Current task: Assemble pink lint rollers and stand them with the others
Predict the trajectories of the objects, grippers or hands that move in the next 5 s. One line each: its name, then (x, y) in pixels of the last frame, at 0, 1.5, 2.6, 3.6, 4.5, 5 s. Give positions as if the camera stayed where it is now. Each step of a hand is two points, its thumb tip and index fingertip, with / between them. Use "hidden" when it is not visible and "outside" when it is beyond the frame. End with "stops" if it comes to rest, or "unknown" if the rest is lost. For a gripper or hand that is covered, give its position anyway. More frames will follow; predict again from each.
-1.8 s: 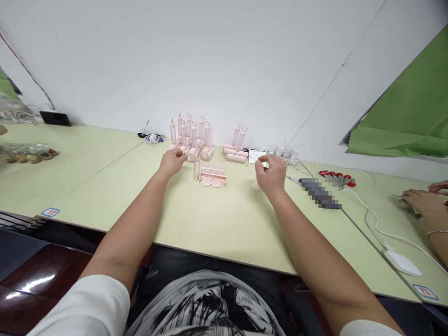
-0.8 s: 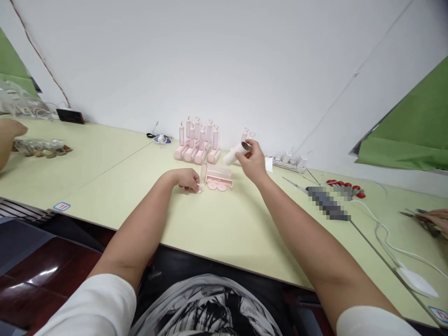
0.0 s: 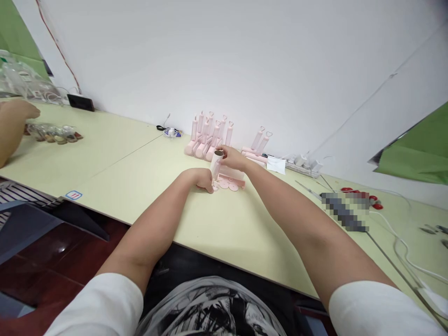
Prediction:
white lint paper roll: hidden (262, 171) (301, 183) (286, 187) (244, 189) (243, 202)
translucent roller cover: hidden (260, 176) (263, 180) (262, 180) (271, 181) (271, 181)
pink roller frame: hidden (265, 166) (314, 185) (300, 188) (252, 198) (240, 214)
translucent pink roller handle: (263, 145) (285, 157) (338, 188) (325, 184) (272, 220) (249, 242)
pink heart-loop handle cap: (269, 134) (300, 146) (372, 188) (350, 181) (290, 240) (257, 271)
left hand: (211, 195)/(207, 189) (245, 205)/(232, 203) (262, 184)/(261, 171) (255, 181)/(249, 169) (263, 196)/(261, 184) (254, 214)/(251, 206)
right hand: (220, 163)/(215, 151) (278, 157)/(280, 158) (347, 179)/(339, 186) (328, 174)/(320, 185) (277, 191)/(263, 193) (257, 210)/(257, 202)

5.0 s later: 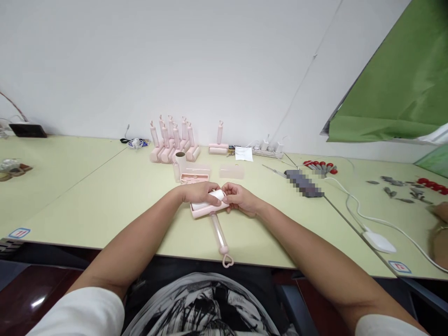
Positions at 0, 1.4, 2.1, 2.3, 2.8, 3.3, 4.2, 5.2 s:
white lint paper roll: (214, 197) (221, 190) (214, 180) (215, 175) (217, 176) (218, 176) (217, 172) (227, 172)
pink roller frame: (209, 209) (219, 207) (224, 208) stops
translucent pink roller handle: (219, 233) (234, 228) (241, 226) stops
pink heart-loop handle cap: (227, 259) (247, 249) (257, 247) stops
pink round end disc: hidden hidden hidden (227, 184) (230, 184) (232, 183) (235, 178) (239, 188)
pink round end disc: hidden hidden hidden (202, 166) (202, 168) (203, 169) (199, 169) (211, 183)
left hand: (220, 206)/(220, 199) (228, 195)/(229, 188) (219, 170)/(206, 166) (218, 166)/(203, 163) (220, 168)/(205, 166) (219, 170)/(205, 166) (215, 166)/(199, 167) (216, 163)/(216, 175)
right hand: (221, 202)/(223, 194) (229, 194)/(232, 189) (229, 194)/(224, 189) (226, 190)/(222, 175) (229, 188)/(222, 178) (230, 187)/(224, 176) (240, 178)/(235, 173) (235, 177)/(234, 178)

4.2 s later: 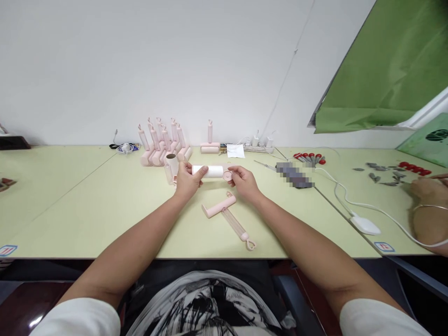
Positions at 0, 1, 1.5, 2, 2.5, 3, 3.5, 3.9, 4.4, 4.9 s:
white lint paper roll: (209, 172) (218, 171) (253, 162) (251, 168) (253, 164) stops
pink roller frame: (219, 205) (219, 205) (219, 205) (219, 205) (219, 205) (219, 205) (219, 205) (222, 205) (211, 170) (211, 184)
translucent pink roller handle: (235, 224) (235, 224) (235, 224) (235, 224) (235, 224) (235, 224) (235, 224) (236, 225) (223, 184) (228, 186)
pink round end disc: (227, 175) (232, 186) (232, 186) (232, 186) (232, 186) (232, 184) (232, 183) (231, 184) hidden hidden
pink round end disc: (191, 170) (204, 183) (209, 176) (209, 179) (221, 179) (222, 182) stops
left hand: (207, 165)/(191, 168) (207, 163)/(209, 174) (214, 168)/(210, 179) (209, 174)/(211, 181) (220, 184)/(225, 180) (219, 191)/(226, 181) (218, 190)/(225, 182) (230, 208)/(216, 209) (215, 174)/(208, 172) (219, 183)/(225, 178)
right hand: (232, 175)/(227, 171) (226, 175)/(226, 176) (257, 158)/(257, 154) (253, 164)/(250, 157) (244, 166)/(240, 163) (234, 180)/(228, 181) (235, 181)/(229, 182) (234, 178)/(229, 177) (224, 189)/(224, 188) (226, 194)/(216, 188)

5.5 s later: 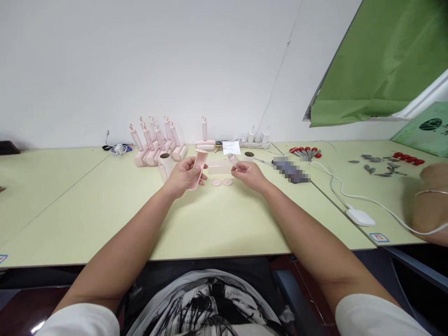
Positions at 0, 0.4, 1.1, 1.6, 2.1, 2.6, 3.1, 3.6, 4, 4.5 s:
pink roller frame: (197, 169) (223, 171) (219, 175) stops
translucent pink roller handle: (234, 163) (241, 156) (229, 162) (225, 188) (221, 183) (221, 185) (207, 179) (211, 191) (215, 174) (246, 162)
pink heart-loop handle cap: hidden hidden hidden hidden hidden hidden (238, 169) (242, 172) (240, 178) (240, 178)
left hand: (205, 166)/(203, 165) (219, 171)/(221, 172) (219, 174)/(218, 164) (221, 189)/(219, 185) (222, 188)/(219, 187) (225, 188)/(224, 187) (210, 178)/(209, 175) (212, 172)/(206, 175) (205, 164)/(205, 169) (220, 173)/(221, 173)
right hand: (233, 174)/(233, 174) (236, 167)/(237, 168) (229, 174)/(230, 173) (224, 196)/(217, 194) (215, 176)/(228, 188) (218, 177)/(223, 189) (236, 165)/(243, 171) (242, 175)/(243, 176) (235, 162)/(233, 166) (254, 149)/(255, 152)

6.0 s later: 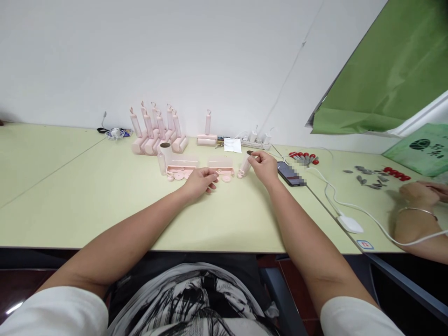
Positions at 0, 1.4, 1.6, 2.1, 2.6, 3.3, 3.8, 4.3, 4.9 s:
white lint paper roll: (206, 141) (206, 141) (206, 141) (214, 137) (229, 163) (210, 173) (189, 144) (216, 176) (224, 187)
translucent roller cover: (206, 142) (206, 142) (206, 142) (214, 138) (235, 163) (224, 170) (201, 190) hidden hidden
pink roller frame: (206, 136) (206, 136) (206, 136) (215, 131) (221, 155) (200, 174) (183, 151) (204, 177) (213, 187)
pink roller handle with heart loop: (208, 122) (208, 122) (208, 122) (216, 113) (207, 131) (188, 169) (171, 154) (189, 175) (204, 186)
left hand: (220, 176)/(217, 178) (213, 120)/(207, 109) (208, 121)/(206, 117) (215, 109)/(210, 108) unknown
right hand: (249, 158)/(249, 156) (205, 199)/(201, 201) (205, 198)/(201, 200) (205, 193)/(201, 193) (218, 166)/(215, 158) (222, 168)/(221, 170) (203, 196)/(205, 181) (223, 172)/(219, 162) (213, 182)/(215, 172)

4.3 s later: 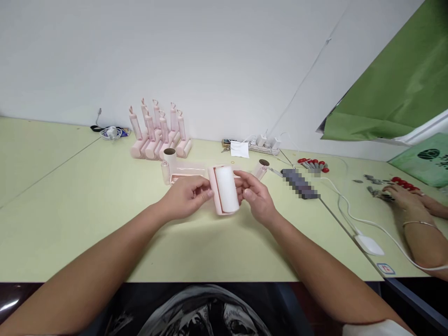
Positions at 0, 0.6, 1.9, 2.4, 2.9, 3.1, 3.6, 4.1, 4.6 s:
white lint paper roll: (227, 189) (236, 201) (242, 194) (232, 204) (230, 208) (230, 209) (229, 210) (254, 186) (241, 194)
pink roller frame: (215, 190) (224, 202) (231, 194) (219, 203) (220, 213) (220, 216) (217, 215) (231, 215) (216, 207)
pink roller handle with heart loop: (202, 194) (217, 205) (219, 227) stops
left hand: (213, 192)/(210, 194) (222, 206)/(214, 206) (226, 233)/(219, 229) (228, 211)/(219, 201) (228, 200)/(217, 202) (229, 200)/(216, 202) (231, 211)/(212, 202) (223, 203)/(211, 200) (204, 207)/(199, 208)
right hand: (240, 190)/(231, 173) (229, 201)/(227, 186) (234, 197)/(234, 183) (229, 218)/(219, 192) (223, 218)/(217, 196) (222, 217)/(217, 195) (224, 219)/(212, 200) (251, 183)/(250, 164) (240, 190)/(235, 174)

